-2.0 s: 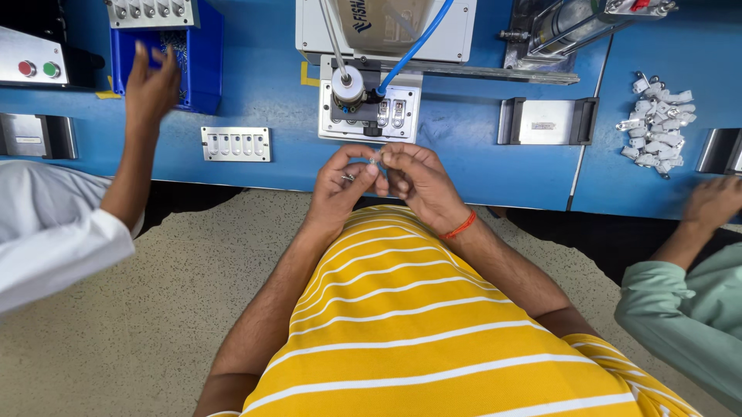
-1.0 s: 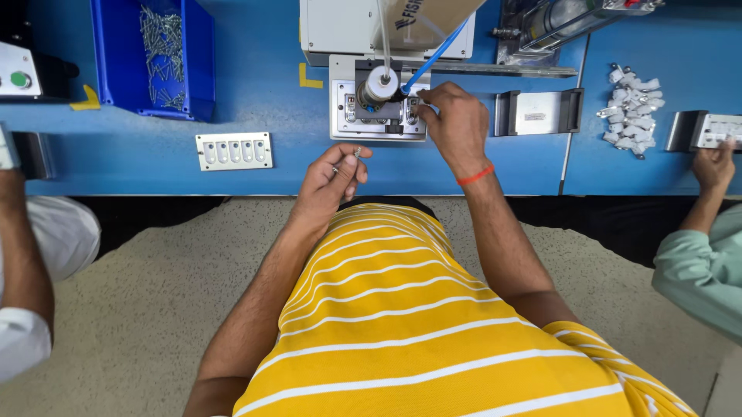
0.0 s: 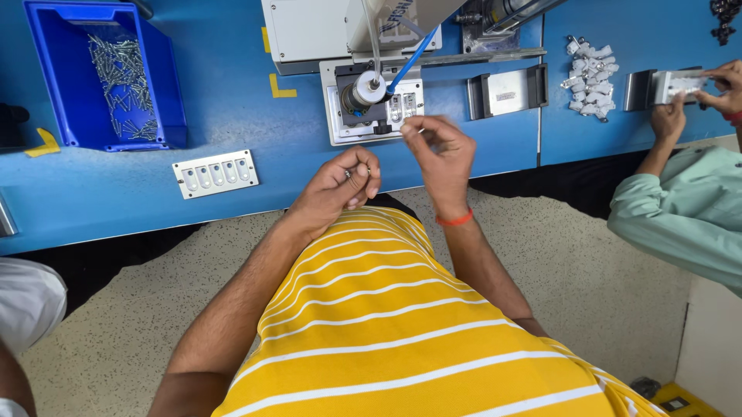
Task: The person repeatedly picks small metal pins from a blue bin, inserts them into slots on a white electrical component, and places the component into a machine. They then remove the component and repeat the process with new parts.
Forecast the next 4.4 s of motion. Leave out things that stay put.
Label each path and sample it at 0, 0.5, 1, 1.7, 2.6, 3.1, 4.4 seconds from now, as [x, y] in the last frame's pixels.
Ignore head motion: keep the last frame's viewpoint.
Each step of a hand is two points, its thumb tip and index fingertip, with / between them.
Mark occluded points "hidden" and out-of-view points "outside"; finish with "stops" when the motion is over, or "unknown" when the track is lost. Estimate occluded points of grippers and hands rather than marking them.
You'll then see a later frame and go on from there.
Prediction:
bunch of small metal pins: [354, 173] [337, 171] [351, 170] [301, 176] [303, 164] [304, 165] [267, 156]
left hand: [366, 164]/[376, 176] [345, 166]/[354, 166] [363, 165]/[368, 173] [306, 167]/[313, 156] [306, 163]/[305, 144] [301, 161]/[303, 147] [276, 152]/[266, 139]
right hand: [404, 129]/[404, 123] [398, 101]/[399, 91] [369, 175]/[369, 162] [335, 106]/[336, 100] [317, 158]/[310, 141] [312, 169]/[309, 156] [317, 104]/[316, 96]

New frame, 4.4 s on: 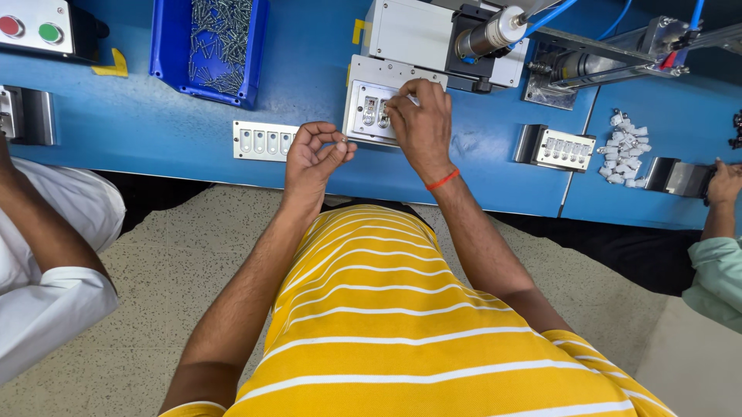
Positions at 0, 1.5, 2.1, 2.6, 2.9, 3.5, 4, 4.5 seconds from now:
five-slot metal fixture tray: [397, 115] [397, 115] [398, 112] [335, 108] [227, 50] [196, 40] [179, 36] [179, 36]
five-slot metal fixture tray: [270, 141] [270, 141] [270, 141] [270, 141] [270, 141] [270, 141] [268, 135] [379, 162]
left hand: [342, 144]/[334, 129] [328, 147]/[329, 135] [327, 147]/[328, 135] [341, 140]/[329, 115] [228, 69]/[230, 56] [193, 51]/[205, 47] [250, 132]/[215, 118] [328, 159]/[323, 141]
right hand: [389, 112]/[391, 104] [373, 105]/[376, 98] [383, 135]/[392, 82] [343, 135]/[337, 71] [291, 164]/[273, 99] [328, 196]/[316, 167] [329, 189]/[319, 155] [378, 181]/[384, 154]

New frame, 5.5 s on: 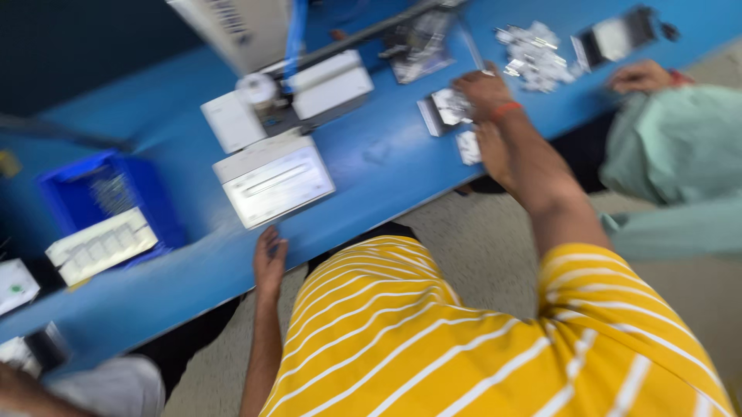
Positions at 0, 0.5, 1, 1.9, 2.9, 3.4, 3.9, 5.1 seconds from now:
five-slot metal fixture tray: [102, 246] [102, 246] [102, 246] [102, 246] [97, 218] [99, 191] stops
five-slot metal fixture tray: [461, 102] [275, 193] [265, 194] [289, 174] stops
bunch of small metal pins: hidden hidden hidden hidden hidden hidden [151, 216] [154, 245]
left hand: [287, 239]/[273, 224] [226, 222]/[247, 203] [243, 210]/[249, 201] [261, 257]/[261, 249] [101, 229]/[111, 221] [172, 210]/[134, 196] [139, 207]/[142, 201] [133, 245]/[136, 226]
right hand: [470, 116]/[452, 84] [313, 206]/[282, 163] [289, 215]/[254, 169] [292, 24]/[276, 0] [366, 185]/[375, 146] [367, 183]/[377, 144] [369, 182]/[378, 143] [361, 183]/[370, 147]

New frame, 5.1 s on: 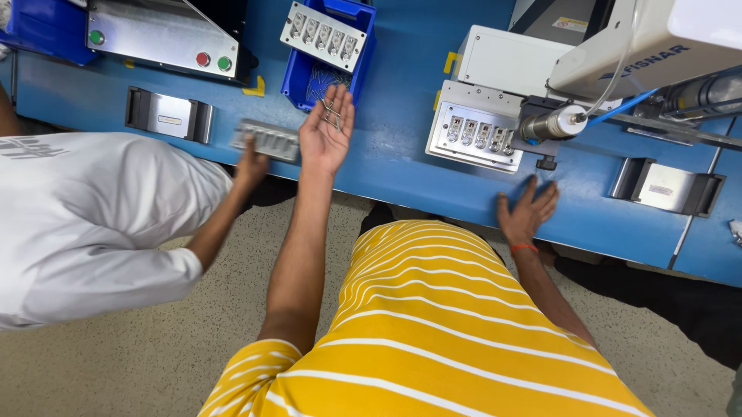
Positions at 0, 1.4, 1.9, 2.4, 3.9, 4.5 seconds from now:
five-slot metal fixture tray: [269, 140] [567, 216] [642, 229] stops
bunch of small metal pins: [332, 114] [376, 187] [428, 199] [472, 216] [489, 213] [441, 200]
left hand: [320, 101]/[334, 89] [374, 173]/[380, 184] [433, 182]/[439, 198] [480, 209]/[471, 232] [507, 220]/[519, 179] [448, 195]/[455, 195]
right hand: [498, 197]/[532, 175] [564, 240]/[574, 228] [545, 224]/[552, 218] [489, 220]/[489, 207] [512, 216]/[507, 209] [532, 153]/[537, 150]

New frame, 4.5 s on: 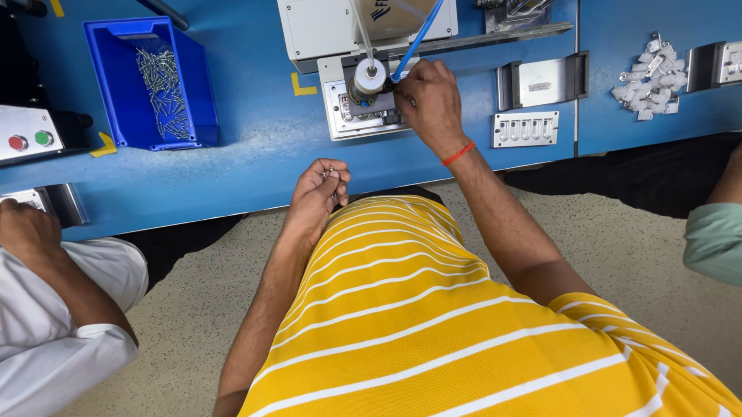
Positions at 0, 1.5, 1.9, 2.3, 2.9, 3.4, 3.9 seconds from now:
bunch of small metal pins: [333, 180] [317, 187] [332, 193] [325, 192] [308, 193] [305, 167] [326, 162]
left hand: [337, 172]/[345, 169] [316, 182]/[326, 171] [351, 185]/[357, 181] [347, 184]/[352, 176] [315, 196]/[314, 172] [316, 170]/[307, 147] [325, 162]/[327, 147]
right hand: [397, 96]/[399, 92] [406, 101]/[407, 96] [372, 177]/[369, 163] [351, 180]/[345, 172] [345, 111]/[344, 104] [329, 163]/[322, 145] [326, 173]/[321, 161]

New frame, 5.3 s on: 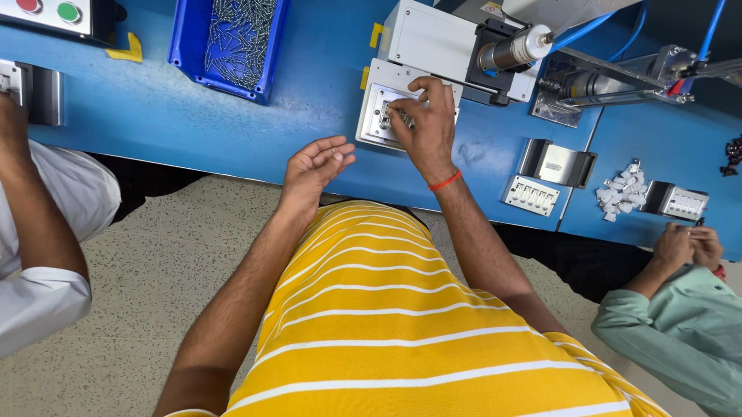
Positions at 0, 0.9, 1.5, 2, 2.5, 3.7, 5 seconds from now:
five-slot metal fixture tray: [684, 204] [684, 204] [684, 204] [684, 204] [684, 204] [540, 182] [443, 127]
five-slot metal fixture tray: [410, 120] [405, 109] [202, 18] [206, 10] outside stops
bunch of small metal pins: hidden hidden hidden hidden hidden [162, 41] [184, 78]
left hand: [340, 153]/[344, 139] [253, 150]/[254, 141] [228, 165]/[229, 154] [212, 122]/[219, 104] [242, 60]/[228, 28] outside [160, 44]/[176, 47]
right hand: [391, 115]/[395, 106] [406, 139]/[408, 85] [210, 53]/outside [218, 46]/outside [270, 102]/[265, 72] [518, 192]/[532, 163] [381, 145]/[401, 84]

